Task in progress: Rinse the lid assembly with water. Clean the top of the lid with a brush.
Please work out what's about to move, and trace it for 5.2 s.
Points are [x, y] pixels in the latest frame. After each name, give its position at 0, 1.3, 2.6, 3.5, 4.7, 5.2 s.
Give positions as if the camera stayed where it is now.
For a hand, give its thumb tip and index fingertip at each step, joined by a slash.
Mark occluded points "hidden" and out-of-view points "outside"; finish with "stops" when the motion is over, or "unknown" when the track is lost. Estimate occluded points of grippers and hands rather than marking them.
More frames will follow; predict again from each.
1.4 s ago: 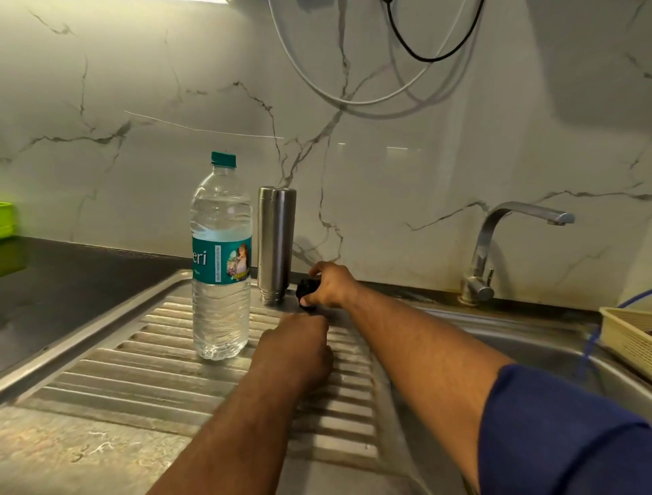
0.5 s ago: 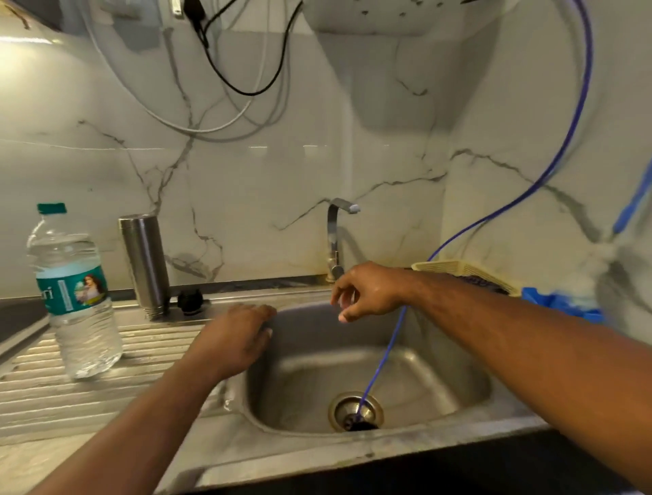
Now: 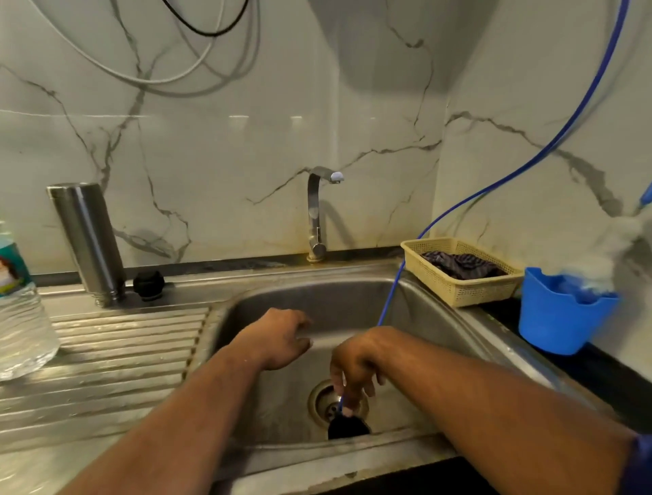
steel flask lid with black rim: [348, 428] [310, 348] [348, 325] [275, 292] [277, 295] [288, 281]
blue and white bottle brush: [601, 260] [601, 260] [587, 261] [356, 250] [335, 280] [335, 268]
left hand: [311, 341]/[310, 319] [336, 324]/[312, 348] [351, 314]/[353, 327] [259, 282]/[273, 285] [264, 275]/[283, 285] [281, 287]/[287, 279]
right hand: [349, 408]/[346, 392] [350, 342]/[355, 352] [585, 262]/[558, 248] [370, 265]/[343, 239] [332, 294]/[323, 264] [335, 273]/[325, 257]

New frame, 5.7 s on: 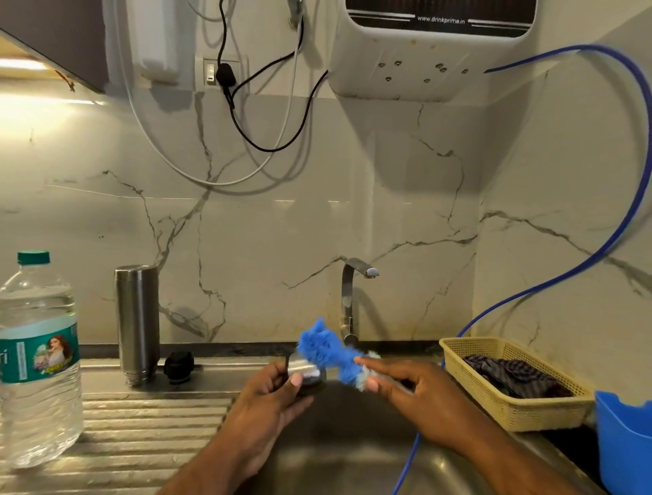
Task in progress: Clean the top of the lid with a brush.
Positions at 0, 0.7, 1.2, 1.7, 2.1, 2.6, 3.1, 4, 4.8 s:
steel flask lid with black rim: [306, 371] [307, 373] [310, 378] [314, 375] [301, 380] [287, 385] [288, 389] [300, 370] [306, 384]
blue and white bottle brush: [369, 375] [365, 375] [366, 375] [374, 371] [366, 381] [365, 385] [361, 385] [372, 376] [366, 383]
left hand: [300, 380]/[304, 365] [299, 360]/[312, 357] [312, 382]/[311, 362] [320, 387]/[321, 375] [311, 385]/[312, 362] [315, 391]/[310, 363] [313, 398]/[308, 369] [315, 394]/[310, 368] [321, 406]/[322, 385]
right hand: [365, 382]/[356, 356] [363, 385]/[351, 355] [362, 386]/[348, 359] [369, 384]/[357, 353] [366, 394]/[353, 363] [363, 397]/[350, 365] [356, 396]/[345, 365] [365, 383]/[354, 354] [367, 393]/[353, 363]

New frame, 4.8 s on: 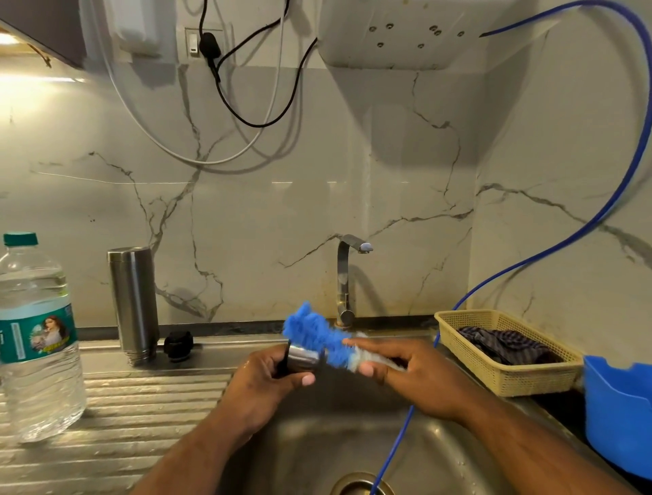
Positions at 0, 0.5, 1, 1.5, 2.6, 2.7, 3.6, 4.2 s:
steel flask lid with black rim: [301, 357] [286, 339] [269, 327] [280, 349] [263, 313] [245, 308] [284, 354] [292, 355]
blue and white bottle brush: [359, 354] [354, 344] [346, 342] [342, 347] [341, 337] [334, 346] [349, 342] [357, 341]
left hand: [316, 377]/[316, 358] [286, 340]/[296, 334] [253, 325]/[273, 322] [267, 337]/[283, 331] [240, 319]/[256, 310] [226, 314]/[240, 303] [267, 328]/[290, 335] [275, 341]/[291, 348]
right hand: [360, 363]/[346, 335] [354, 352]/[342, 325] [347, 356]/[332, 328] [343, 357]/[327, 331] [327, 358]/[311, 336] [321, 369]/[304, 346] [343, 371]/[328, 370] [355, 366]/[338, 367]

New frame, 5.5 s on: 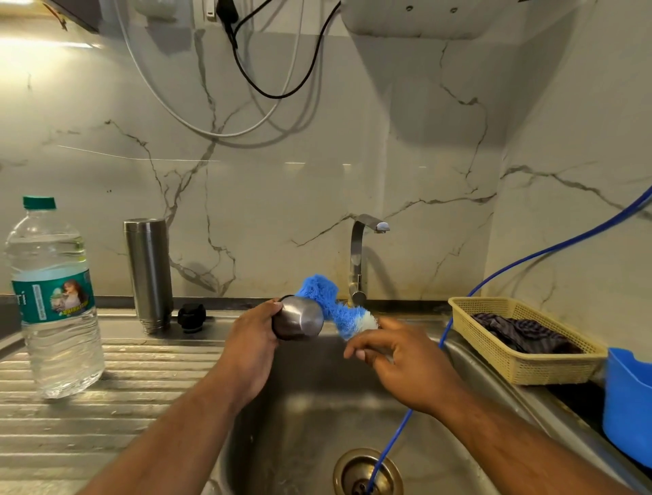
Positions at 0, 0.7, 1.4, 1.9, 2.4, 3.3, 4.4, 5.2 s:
steel flask lid with black rim: [297, 317] [273, 298] [301, 333] [301, 339] [299, 339] [285, 318] [260, 313] [291, 328]
blue and white bottle brush: [365, 326] [351, 333] [372, 328] [367, 335] [366, 336] [364, 349] [357, 334] [363, 330]
left hand: [279, 304]/[295, 306] [261, 304]/[273, 300] [285, 303]/[301, 318] [289, 309]/[305, 323] [281, 304]/[299, 317] [267, 306]/[276, 308] [245, 315]/[258, 313] [269, 319]/[283, 317]
right hand: [354, 353]/[343, 349] [342, 349]/[345, 287] [371, 342]/[360, 297] [367, 345]/[352, 304] [367, 347]/[352, 305] [371, 348]/[345, 321] [360, 346]/[343, 304] [355, 346]/[346, 313]

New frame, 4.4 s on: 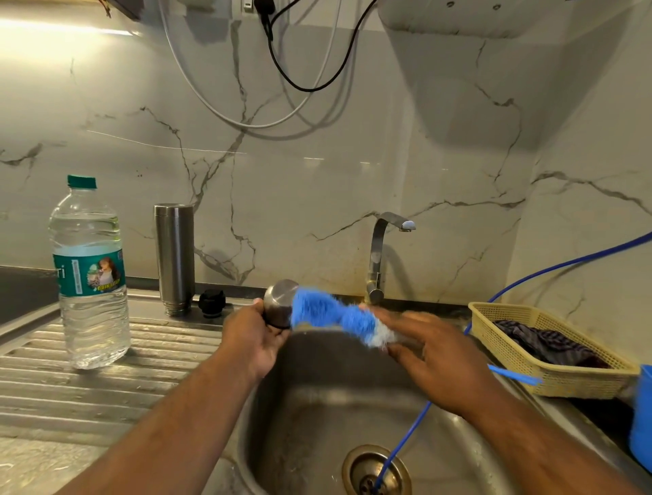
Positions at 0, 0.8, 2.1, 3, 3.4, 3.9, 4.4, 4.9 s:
steel flask lid with black rim: [281, 303] [311, 321] [323, 323] [311, 300] [294, 291] [315, 311] [309, 316] [319, 324]
blue and white bottle brush: [380, 331] [385, 327] [394, 329] [392, 335] [378, 336] [385, 325] [395, 333] [394, 346]
left hand: [267, 304]/[279, 303] [291, 309]/[303, 309] [308, 301]/[322, 317] [286, 294]/[299, 295] [276, 297]/[287, 295] [296, 303]/[307, 310] [296, 301]/[303, 306] [328, 348]/[313, 294]
right hand: [381, 343]/[368, 299] [376, 343]/[369, 309] [385, 343]/[377, 322] [385, 344]/[378, 327] [370, 348]/[367, 313] [375, 336]/[374, 303] [387, 342]/[384, 313] [387, 355]/[381, 317]

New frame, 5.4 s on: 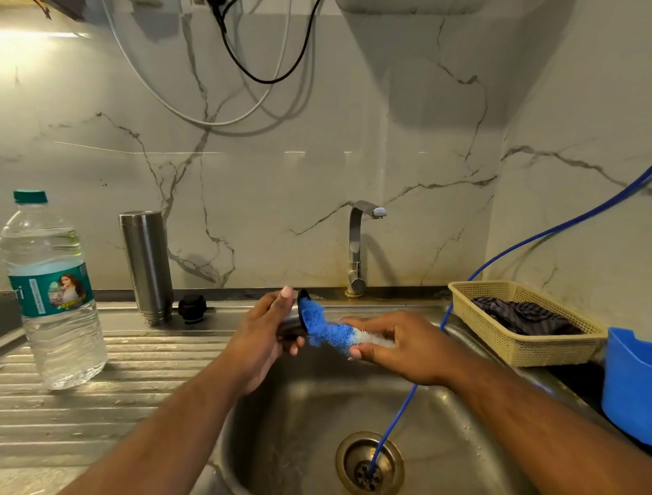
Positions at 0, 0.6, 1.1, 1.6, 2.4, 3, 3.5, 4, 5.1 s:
steel flask lid with black rim: [293, 315] [302, 334] [299, 331] [320, 314] [311, 326] [302, 346] [308, 329] [303, 327] [290, 355]
blue and white bottle brush: [361, 340] [357, 347] [357, 350] [376, 342] [366, 342] [359, 329] [357, 351] [345, 347] [333, 346]
left hand: [291, 290]/[305, 299] [289, 292]/[319, 333] [292, 298]/[318, 332] [330, 310]/[332, 319] [304, 284]/[336, 333] [317, 306]/[323, 360] [326, 327]/[313, 310] [314, 298]/[309, 321] [306, 317]/[307, 340]
right hand: [351, 347]/[341, 320] [353, 350]/[328, 316] [325, 365]/[310, 316] [338, 343]/[331, 317] [327, 360]/[320, 310] [347, 354]/[314, 327] [335, 356]/[330, 317] [316, 356]/[322, 321] [320, 353]/[315, 326]

